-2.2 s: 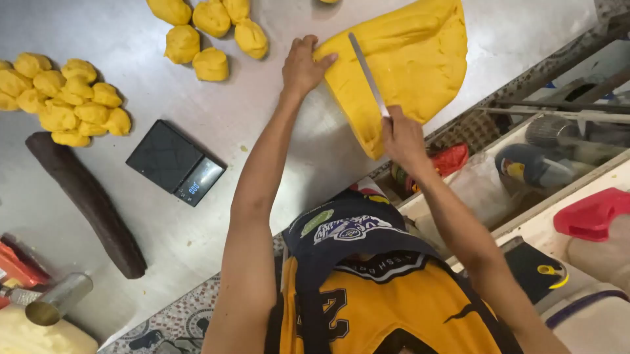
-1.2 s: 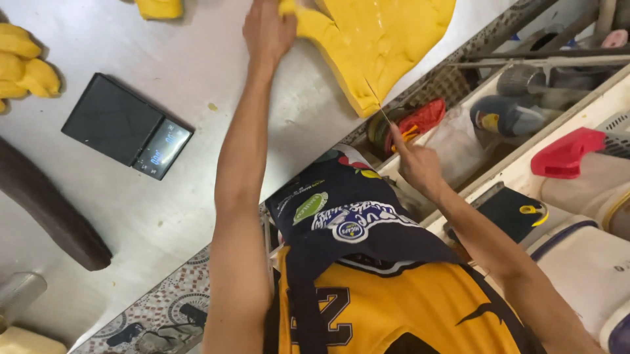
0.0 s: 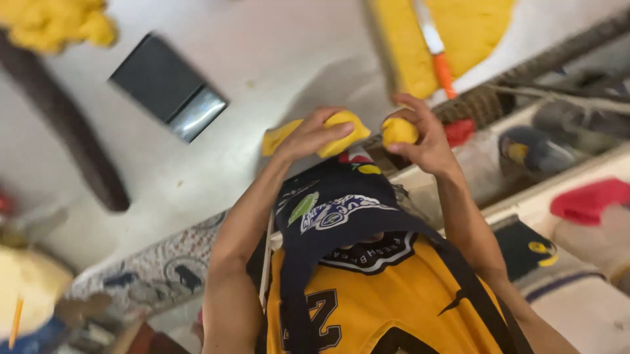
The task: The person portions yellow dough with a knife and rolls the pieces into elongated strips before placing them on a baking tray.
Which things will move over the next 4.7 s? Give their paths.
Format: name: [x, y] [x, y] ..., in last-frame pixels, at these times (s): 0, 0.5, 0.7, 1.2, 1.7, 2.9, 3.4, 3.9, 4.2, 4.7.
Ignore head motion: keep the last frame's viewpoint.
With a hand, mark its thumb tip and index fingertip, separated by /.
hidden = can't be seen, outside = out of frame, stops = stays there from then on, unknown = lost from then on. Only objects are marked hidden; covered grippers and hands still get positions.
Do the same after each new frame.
long strip of yellow dough: [315, 133] [202, 180] [206, 186] [231, 169] [224, 181] [217, 168] [209, 187] [210, 181] [214, 180] [313, 129]
small yellow dough portion: [399, 132] [264, 166] [210, 226] [218, 224] [196, 194] [162, 73] [170, 73] [179, 74] [185, 75] outside
left hand: [353, 122]/[351, 128] [173, 221]/[154, 192] [158, 222]/[172, 209] [178, 177]/[204, 182] [196, 209]/[210, 203] [211, 184]/[196, 172] [191, 205]/[158, 196] [180, 197]/[170, 188] [197, 194]/[191, 197] [347, 110]/[330, 65]
right hand: [390, 151]/[400, 97] [254, 184]/[248, 155] [206, 243]/[190, 218] [220, 242]/[181, 204] [174, 205]/[187, 189] [167, 91]/[160, 66] unknown

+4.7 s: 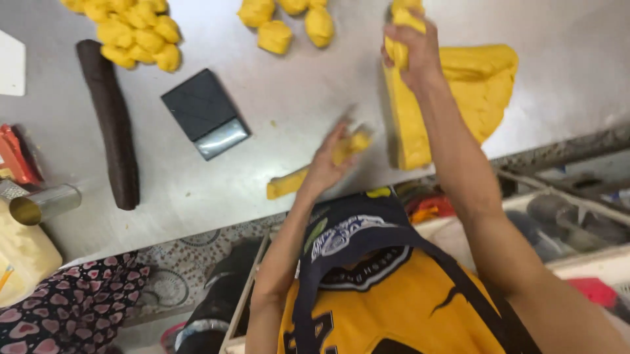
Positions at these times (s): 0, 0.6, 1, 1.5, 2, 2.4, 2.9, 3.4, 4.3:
long strip of yellow dough: [317, 167] [375, 162] [420, 116] [480, 55] stops
small yellow dough portion: [399, 41] [468, 167] [563, 135] [367, 146] [301, 140] [321, 122] [312, 113] [310, 120] [298, 115]
left hand: [349, 157]/[341, 118] [404, 178]/[394, 155] [539, 108]/[522, 36] [368, 142]/[357, 128] [284, 118]/[292, 135] [304, 100]/[314, 109] [300, 139]/[298, 119] [304, 140]/[299, 109] [321, 140]/[311, 115]
right hand: [385, 25]/[396, 14] [459, 152]/[466, 145] [563, 126]/[561, 116] [367, 162]/[358, 129] [295, 123]/[297, 120] [311, 90]/[323, 108] [328, 126]/[319, 113] [316, 139]/[306, 106] [294, 99]/[291, 81]

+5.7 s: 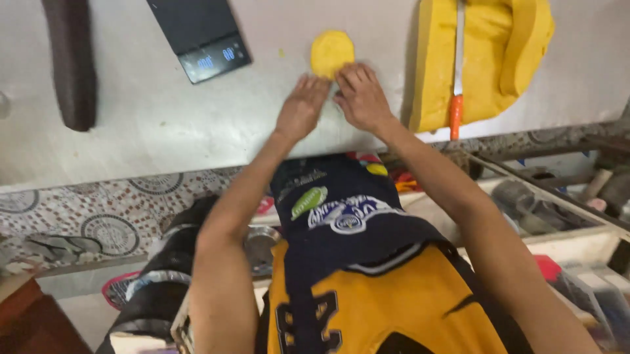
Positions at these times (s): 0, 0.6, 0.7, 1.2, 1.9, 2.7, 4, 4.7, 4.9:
small yellow dough portion: [332, 55] [329, 59] [327, 55] [327, 52] [331, 57] [327, 79] [329, 84] [330, 66] [328, 84]
left hand: [314, 97]/[327, 77] [323, 112]/[331, 92] [322, 114]/[328, 92] [313, 55]/[310, 48] [337, 52]/[320, 28] [338, 70]/[319, 52] [328, 52]/[327, 47] [335, 59]/[336, 35] [337, 55]/[334, 32]
right hand: [330, 94]/[333, 70] [328, 111]/[332, 83] [331, 108]/[335, 83] [343, 51]/[338, 24] [319, 14]/[328, 19] [313, 37]/[317, 25] [322, 34]/[326, 16] [332, 24]/[330, 14] [328, 32]/[329, 19]

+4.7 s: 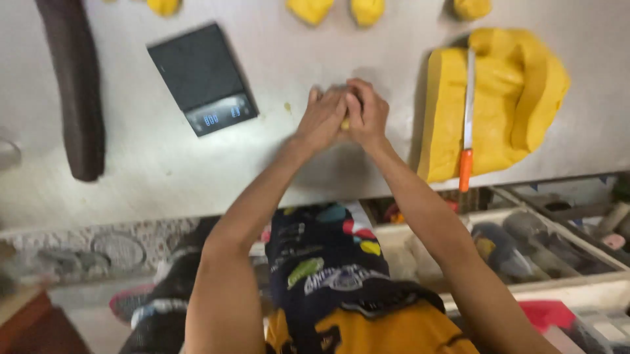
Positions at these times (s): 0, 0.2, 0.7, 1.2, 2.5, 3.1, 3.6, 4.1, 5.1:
small yellow dough portion: [345, 123] [342, 141] hidden hidden [350, 134] [344, 119] [338, 107] [347, 133] [341, 132]
left hand: [350, 115]/[351, 94] [352, 112]/[350, 91] [354, 121]/[348, 90] [348, 124]/[345, 105] [341, 149]/[344, 122] [346, 89]/[331, 61] unknown
right hand: [348, 90]/[346, 78] [344, 98]/[345, 83] [343, 93]/[346, 79] [338, 107]/[340, 90] [361, 149]/[354, 125] [340, 92]/[349, 65] [336, 74]/[348, 60] [374, 126]/[378, 101] [355, 139]/[348, 109]

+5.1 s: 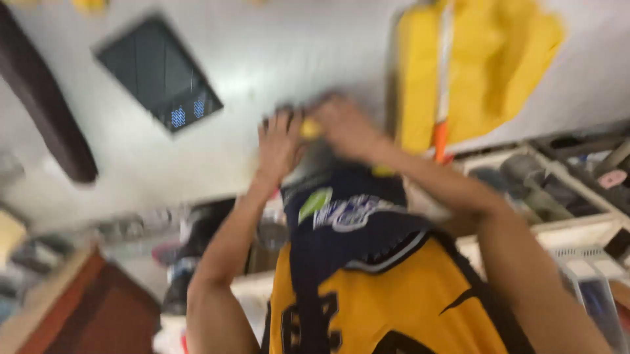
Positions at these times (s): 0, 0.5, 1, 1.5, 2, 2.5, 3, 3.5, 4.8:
small yellow dough portion: hidden outside [314, 121] [310, 120] [307, 110] [309, 120] [306, 128] [310, 125] [317, 121]
left hand: [305, 150]/[299, 111] outside [314, 126]/[303, 101] [302, 130]/[300, 104] [302, 128]/[305, 104] [291, 144]/[307, 132] [288, 147]/[293, 133] [294, 117]/[295, 95] [310, 121]/[306, 96]

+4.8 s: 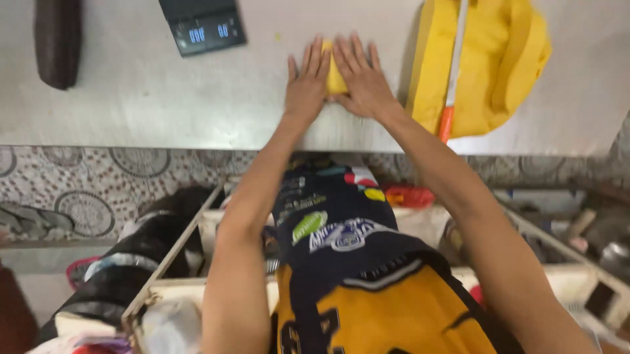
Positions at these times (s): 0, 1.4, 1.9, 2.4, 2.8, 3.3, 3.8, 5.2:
small yellow dough portion: [334, 69] [334, 72] [331, 60] [335, 72] [334, 92] [331, 92] [327, 92] hidden
left hand: [323, 76]/[328, 41] [322, 90]/[321, 74] [321, 90]/[325, 67] [332, 102]/[334, 85] [333, 63]/[335, 45] [331, 72]/[336, 51] [338, 76]/[337, 52] [333, 75]/[335, 61]
right hand: [329, 84]/[338, 39] [350, 78]/[346, 63] [337, 81]/[339, 65] [348, 86]/[342, 80] [323, 42]/[323, 33] [329, 46]/[328, 36] [329, 45]/[328, 32] [327, 59]/[326, 44]

